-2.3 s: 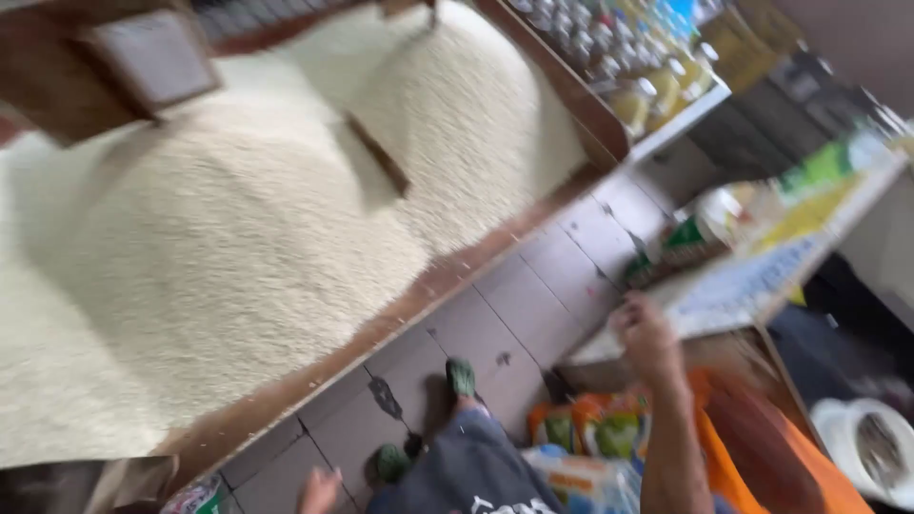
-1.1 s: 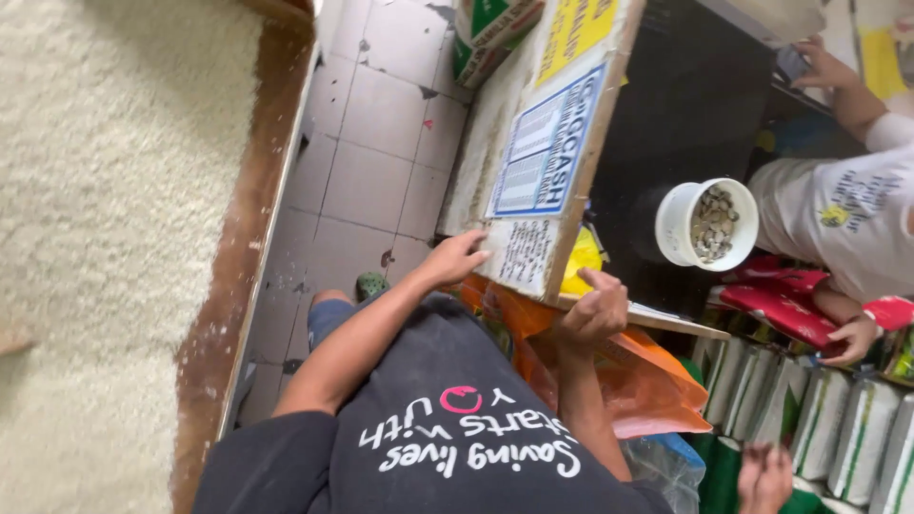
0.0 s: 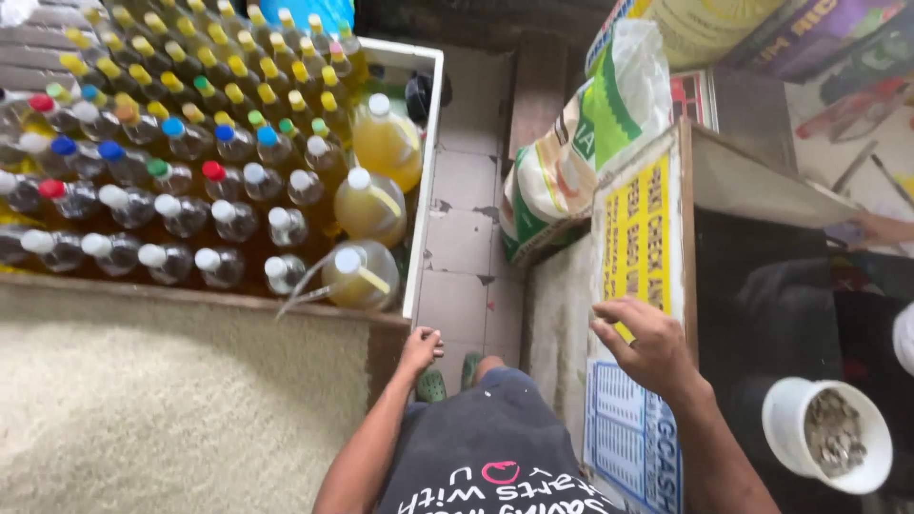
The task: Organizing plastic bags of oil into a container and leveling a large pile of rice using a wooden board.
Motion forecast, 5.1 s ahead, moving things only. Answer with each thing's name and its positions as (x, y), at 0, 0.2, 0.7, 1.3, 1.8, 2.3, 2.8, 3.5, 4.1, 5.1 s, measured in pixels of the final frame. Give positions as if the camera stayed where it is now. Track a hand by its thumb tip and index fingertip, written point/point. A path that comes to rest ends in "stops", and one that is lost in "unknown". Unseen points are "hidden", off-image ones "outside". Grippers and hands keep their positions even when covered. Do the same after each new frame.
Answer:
left hand: (442, 330)/(434, 329) (462, 289)/(456, 291) (469, 117)/(472, 127) outside outside outside outside outside outside outside
right hand: (598, 318)/(595, 304) (600, 234)/(598, 223) (601, 10)/outside outside outside outside outside outside outside outside

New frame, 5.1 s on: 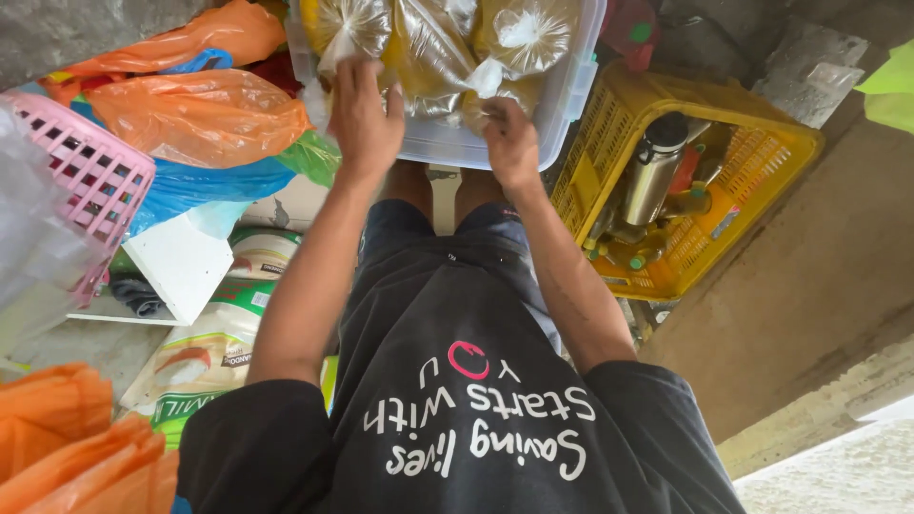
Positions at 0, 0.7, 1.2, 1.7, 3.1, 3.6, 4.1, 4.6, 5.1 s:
small tied bag of oil: (428, 57) (434, 75) (402, 39) (412, 32) outside outside outside hidden hidden
left hand: (392, 85)/(379, 68) (411, 130)/(382, 95) (394, 127)/(398, 107) (343, 39)/(351, 32) (375, 30)/(380, 3) (381, 25)/outside (429, 36)/(407, 1) outside outside
right hand: (480, 119)/(477, 100) (437, 82)/(444, 53) (444, 79)/(439, 49) (484, 129)/(472, 114) (446, 49)/outside (433, 20)/outside (522, 72)/(530, 41) outside outside

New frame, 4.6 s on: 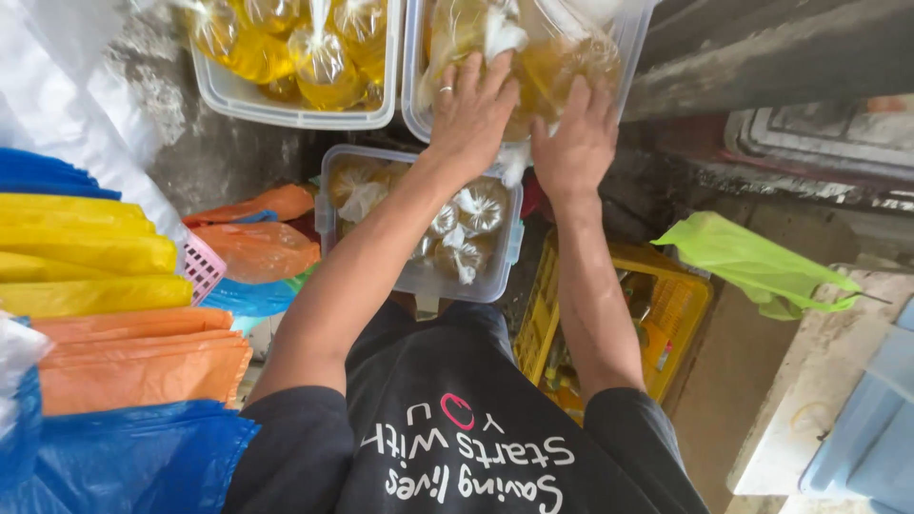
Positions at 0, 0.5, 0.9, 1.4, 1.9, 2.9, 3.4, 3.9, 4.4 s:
large tied bag of oil: (471, 60) (502, 96) (497, 81) (487, 70) stops
large tied bag of oil: (568, 71) (572, 36) (572, 43) (565, 16) stops
left hand: (477, 116)/(508, 94) (464, 89)/(468, 97) (492, 82)/(484, 50) outside outside outside outside outside outside
right hand: (534, 113)/(571, 82) (603, 81)/(600, 62) (568, 88)/(584, 92) (575, 63)/(588, 51) (576, 53)/(590, 39) outside outside outside outside

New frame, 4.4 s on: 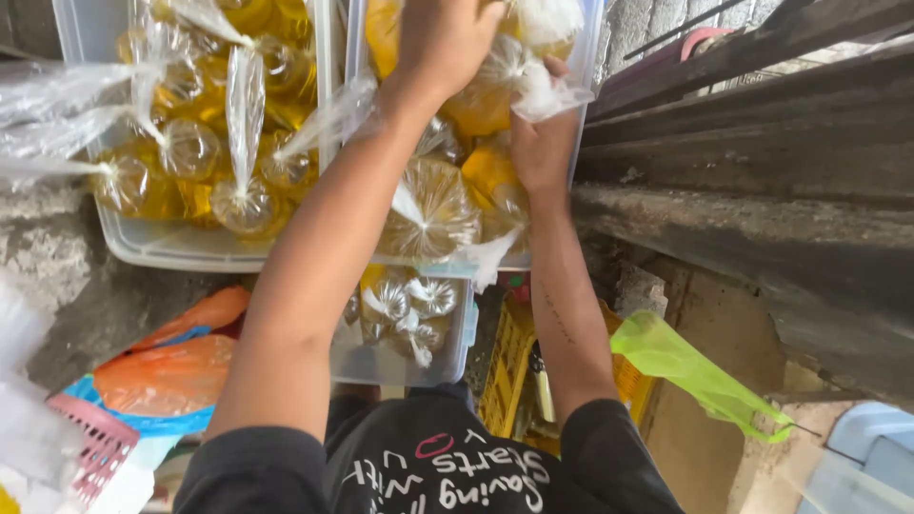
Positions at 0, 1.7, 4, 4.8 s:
large tied bag of oil: (493, 89) (508, 45) stops
large tied bag of oil: (540, 20) hidden outside outside
left hand: (492, 23)/outside (405, 246)/(393, 207) outside outside
right hand: (515, 102)/(530, 68) (459, 234)/(460, 213) (512, 237)/(508, 235) (486, 242)/(483, 225)

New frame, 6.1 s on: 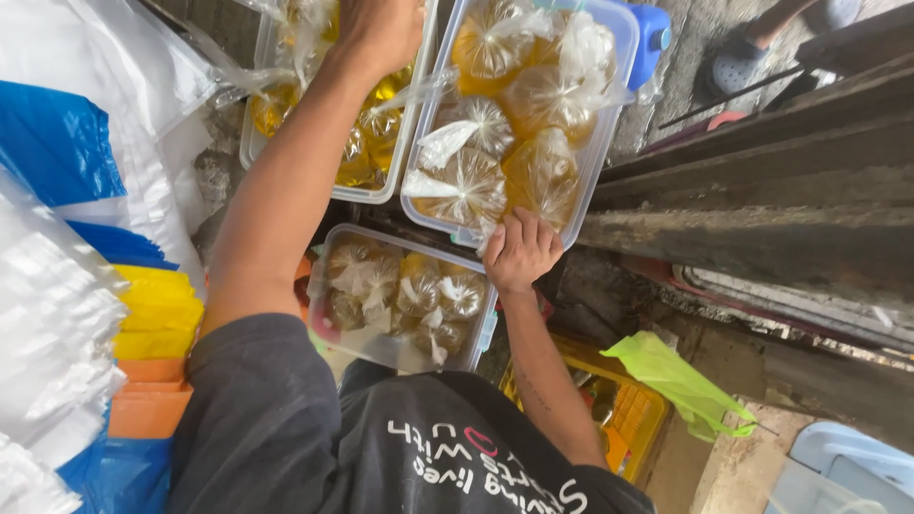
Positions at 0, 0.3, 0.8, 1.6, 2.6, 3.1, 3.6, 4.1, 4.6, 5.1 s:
left hand: (382, 7)/outside (379, 35)/outside (353, 54)/(363, 55) (396, 44)/outside (335, 46)/(359, 16) (468, 149)/(464, 114) (479, 452)/(536, 456) outside outside unknown
right hand: (506, 222)/(505, 214) (503, 222)/(504, 214) (504, 220)/(505, 211) (504, 221)/(504, 215) outside (461, 154)/(471, 122) outside/(628, 506) outside outside outside

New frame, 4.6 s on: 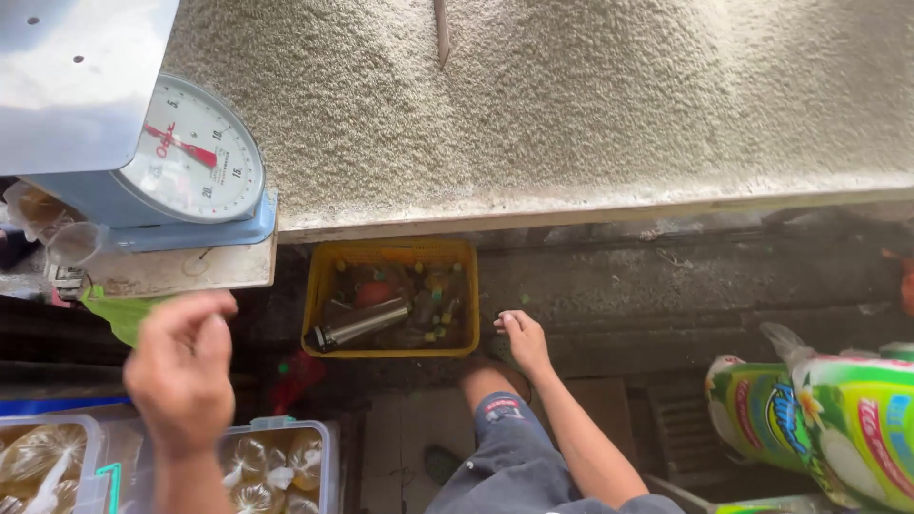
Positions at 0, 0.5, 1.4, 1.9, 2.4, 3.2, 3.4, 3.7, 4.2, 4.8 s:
flat wooden board: (441, 31) (441, 31) (441, 31) (441, 31) (441, 31) (441, 31) (437, 24) outside outside (540, 11)
right hand: (509, 316)/(498, 319) (561, 222)/(553, 240) (560, 205)/(561, 236) (561, 213)/(563, 247) (559, 200)/(548, 242) (475, 33)/(477, 52) outside outside outside outside

